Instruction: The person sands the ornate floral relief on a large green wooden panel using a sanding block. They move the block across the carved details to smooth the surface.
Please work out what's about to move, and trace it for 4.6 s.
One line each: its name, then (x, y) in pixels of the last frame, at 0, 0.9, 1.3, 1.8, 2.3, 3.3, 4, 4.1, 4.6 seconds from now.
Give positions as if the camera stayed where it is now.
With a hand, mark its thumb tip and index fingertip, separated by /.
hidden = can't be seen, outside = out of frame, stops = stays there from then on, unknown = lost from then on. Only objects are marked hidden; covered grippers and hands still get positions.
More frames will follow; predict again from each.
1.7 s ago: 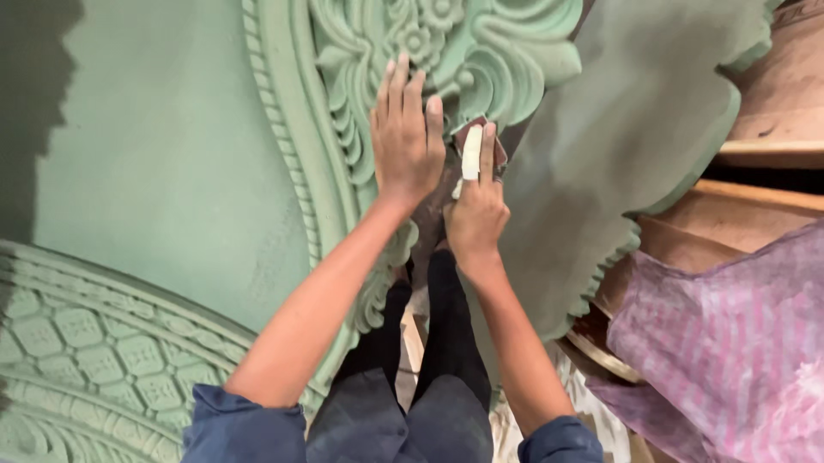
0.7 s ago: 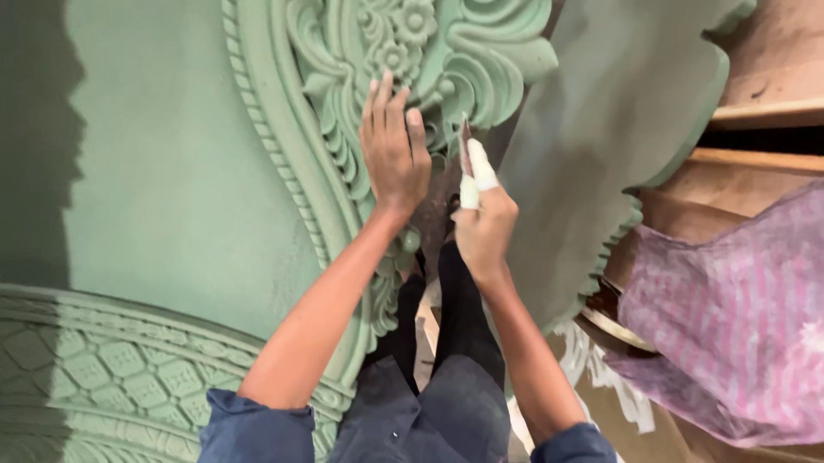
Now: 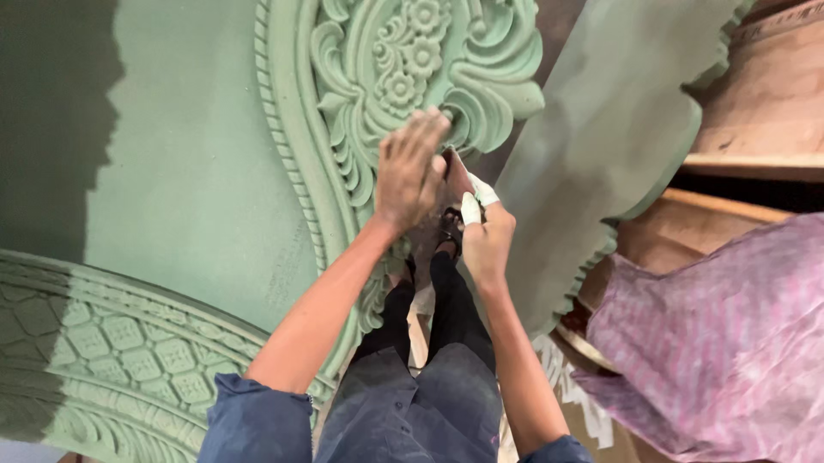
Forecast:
small folded reddish-brown sandpaper: (458, 175) (474, 137) (488, 141) (476, 147) (467, 148) (484, 142) (474, 114) (474, 129) (471, 148)
left hand: (438, 157)/(437, 121) (433, 160)/(429, 136) (438, 158)/(433, 135) (439, 157)/(431, 133) (427, 161)/(422, 140) stops
right hand: (467, 196)/(466, 174) (464, 133)/(477, 130) (471, 138)/(492, 138) (467, 146)/(482, 142) (462, 160)/(474, 151) (472, 154)/(479, 148) (467, 144)/(480, 139) (469, 140)/(480, 136) (461, 142)/(478, 135)

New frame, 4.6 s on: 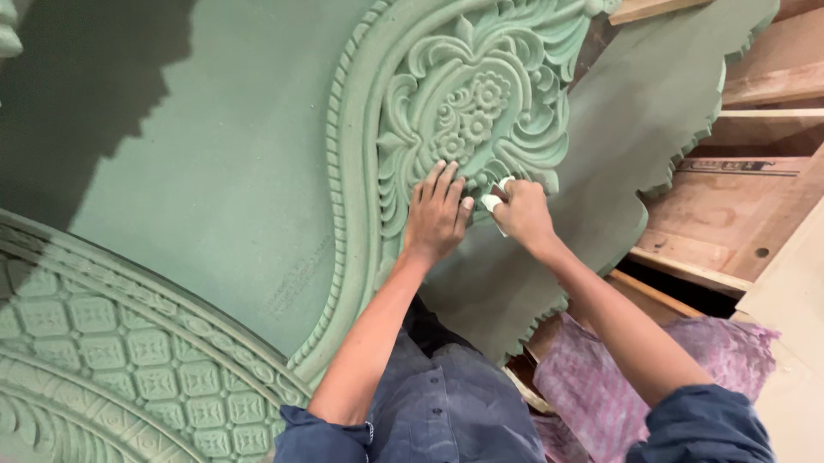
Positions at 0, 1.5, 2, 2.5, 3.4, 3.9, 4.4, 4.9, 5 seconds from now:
small folded reddish-brown sandpaper: (497, 193) (484, 207) (483, 207) (495, 189) (474, 175) (474, 176) (474, 177) (474, 178) (460, 169)
left hand: (468, 202)/(461, 181) (447, 198)/(445, 174) (446, 196)/(445, 172) (449, 198)/(449, 179) (473, 181)/(464, 170) (487, 178)/(494, 168) (494, 175)/(503, 161) (470, 174)/(465, 170) (464, 173)/(455, 171)
right hand: (490, 187)/(504, 182) (474, 210)/(484, 213) (473, 206)/(484, 212) (485, 199)/(489, 208) (527, 162)/(552, 159) (522, 165)/(551, 159) (526, 166)/(552, 158) stops

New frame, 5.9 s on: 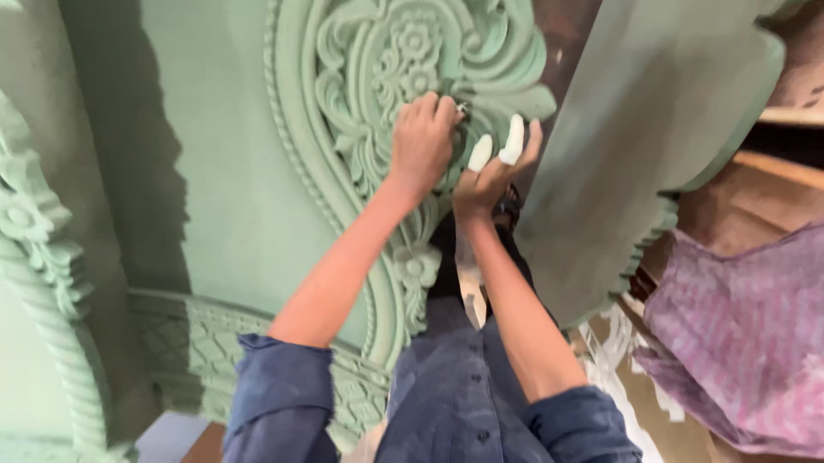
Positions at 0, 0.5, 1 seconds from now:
small folded reddish-brown sandpaper: (460, 109) (456, 131) (438, 152)
left hand: (454, 125)/(443, 124) (457, 141)/(446, 140) (440, 159)/(430, 158)

